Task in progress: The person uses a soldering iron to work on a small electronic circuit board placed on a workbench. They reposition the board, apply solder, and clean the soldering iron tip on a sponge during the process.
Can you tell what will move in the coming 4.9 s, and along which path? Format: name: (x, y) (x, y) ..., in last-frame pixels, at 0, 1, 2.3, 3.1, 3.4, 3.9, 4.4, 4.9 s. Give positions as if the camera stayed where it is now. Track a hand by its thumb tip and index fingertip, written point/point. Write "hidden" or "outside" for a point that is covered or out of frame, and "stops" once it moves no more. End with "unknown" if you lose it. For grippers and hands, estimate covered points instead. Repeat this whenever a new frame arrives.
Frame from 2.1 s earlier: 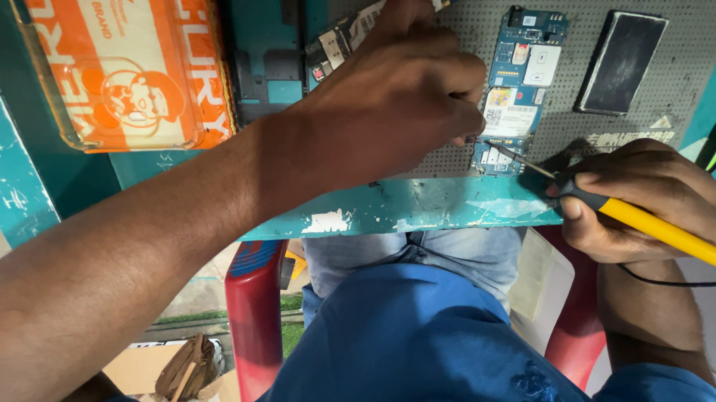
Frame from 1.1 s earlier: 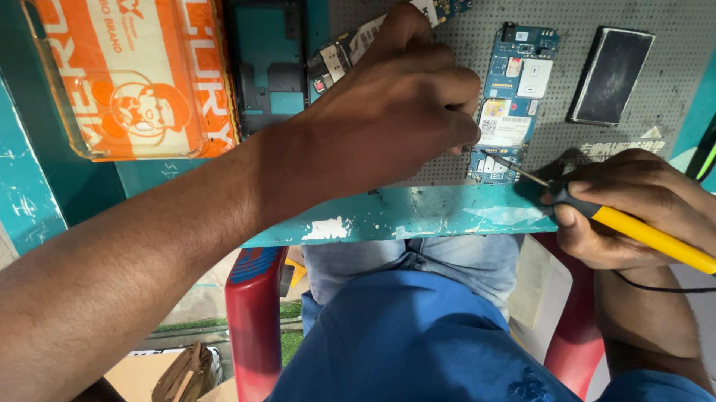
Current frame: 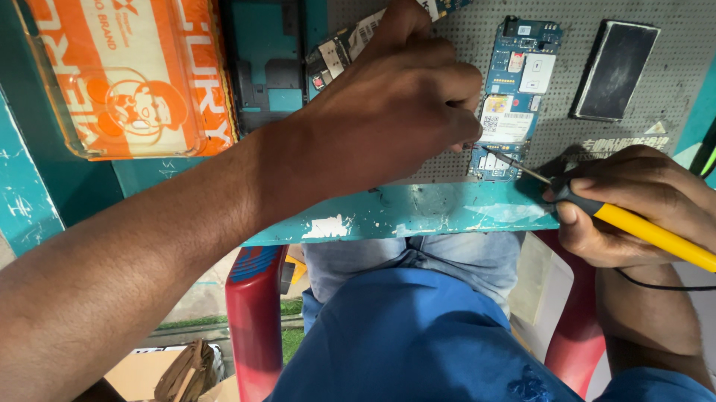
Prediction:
yellow-handled soldering iron: (604, 211) (606, 211) (602, 210) (602, 210) (603, 210) (621, 205) (635, 199) (628, 204)
left hand: (442, 137)/(440, 144) (446, 138)/(448, 142) (440, 132)/(444, 143) (441, 135)/(442, 144) (440, 133)/(442, 145) (446, 143)/(439, 151) (454, 160)/(468, 157) (439, 148)/(445, 151)
right hand: (558, 204)/(592, 182) (552, 203)/(581, 182) (552, 202)/(586, 182) (550, 202)/(584, 182) (549, 202)/(584, 180) (586, 205)/(623, 181) (597, 207)/(634, 183) (595, 206)/(631, 182)

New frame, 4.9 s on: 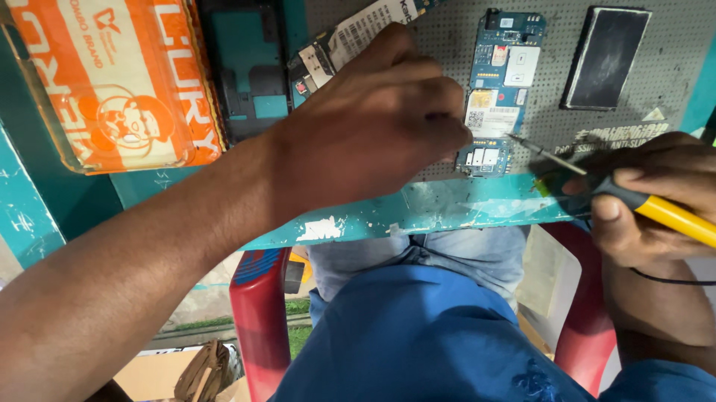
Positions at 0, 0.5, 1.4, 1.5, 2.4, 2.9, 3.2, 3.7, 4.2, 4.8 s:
yellow-handled soldering iron: (626, 197) (613, 205) (614, 207) (613, 208) (601, 220) stops
left hand: (428, 149)/(435, 151) (434, 154)/(418, 150) (427, 157)/(424, 150) (428, 160)/(419, 149) (439, 162)/(428, 154) (438, 155)/(420, 154) (434, 151)/(420, 153) (435, 155)/(418, 153) (440, 152)/(415, 156) (435, 144)/(422, 155)
right hand: (593, 199)/(628, 173) (575, 206)/(611, 186) (579, 211)/(610, 187) (576, 212)/(613, 190) (560, 210)/(583, 192) (564, 206)/(588, 189) (559, 211)/(583, 192) (558, 208)/(584, 189) (558, 211)/(586, 191) (558, 207)/(578, 190)

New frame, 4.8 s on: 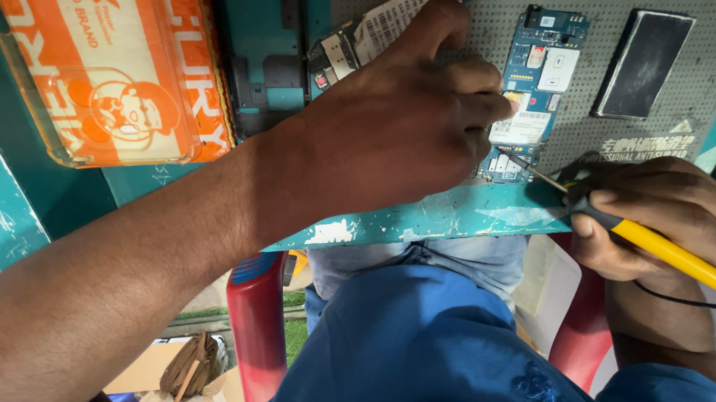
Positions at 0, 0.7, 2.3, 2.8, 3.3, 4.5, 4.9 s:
yellow-handled soldering iron: (614, 223) (610, 224) (646, 318) (587, 318) (612, 268) (614, 239) outside
blue phone circuit board: (533, 96) (532, 97) hidden hidden (584, 95) stops
yellow spool of solder wire: hidden hidden hidden hidden hidden outside (684, 97)
right hand: (570, 212)/(591, 196) (567, 212)/(589, 196) (595, 256)/(621, 260) (552, 269)/(567, 263) (576, 236)/(604, 245) (579, 209)/(620, 209) outside

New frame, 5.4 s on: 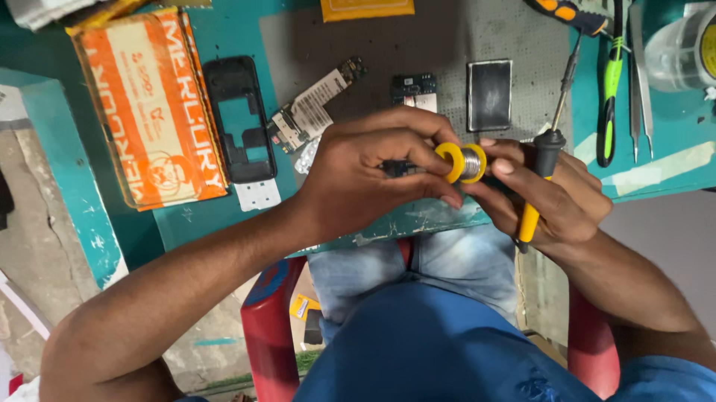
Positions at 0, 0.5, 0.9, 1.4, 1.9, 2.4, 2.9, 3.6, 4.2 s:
yellow-handled soldering iron: (547, 151) (529, 147) (532, 148) (539, 155) (549, 156) (555, 158) (554, 161) (530, 177) (593, 154)
yellow spool of solder wire: (461, 163) (465, 171) (460, 178) (464, 185) (463, 186) (466, 185) (467, 184) (451, 194) (503, 183)
left hand: (452, 198)/(445, 174) (452, 208)/(442, 172) (450, 205)/(461, 154) (447, 212)/(468, 162) (446, 215)/(464, 180) (456, 205)/(460, 170) (446, 192)/(454, 167) (443, 181)/(439, 171) (444, 176)/(448, 189)
right hand: (464, 179)/(498, 156) (462, 194)/(491, 156) (465, 190)/(493, 165) (462, 214)/(497, 177) (474, 211)/(506, 181) (470, 213)/(507, 188) (468, 214)/(505, 191) (471, 199)/(486, 201) (506, 208)/(538, 192)

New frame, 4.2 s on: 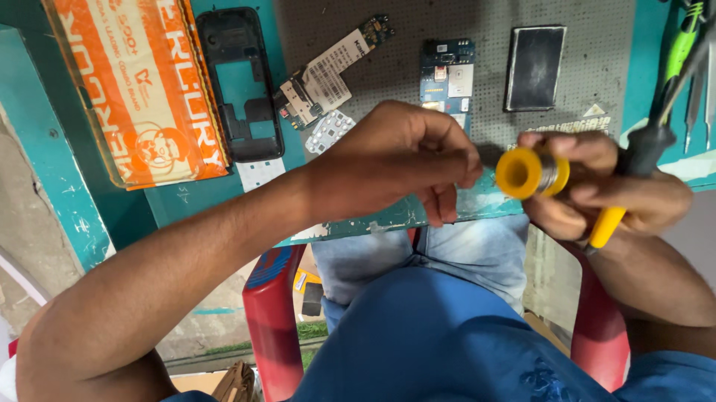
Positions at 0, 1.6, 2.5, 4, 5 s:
yellow-handled soldering iron: (647, 145) (585, 117) (578, 72) (574, 70) (571, 69)
yellow spool of solder wire: (533, 173) outside hidden hidden hidden
left hand: (472, 166)/(474, 179) outside (406, 158)/(411, 110) (400, 160)/(406, 113) (401, 159)/(409, 110)
right hand: (533, 201)/(574, 186) (566, 104)/(589, 74) (563, 84)/(587, 59) (561, 88)/(580, 60) (558, 89)/(580, 60)

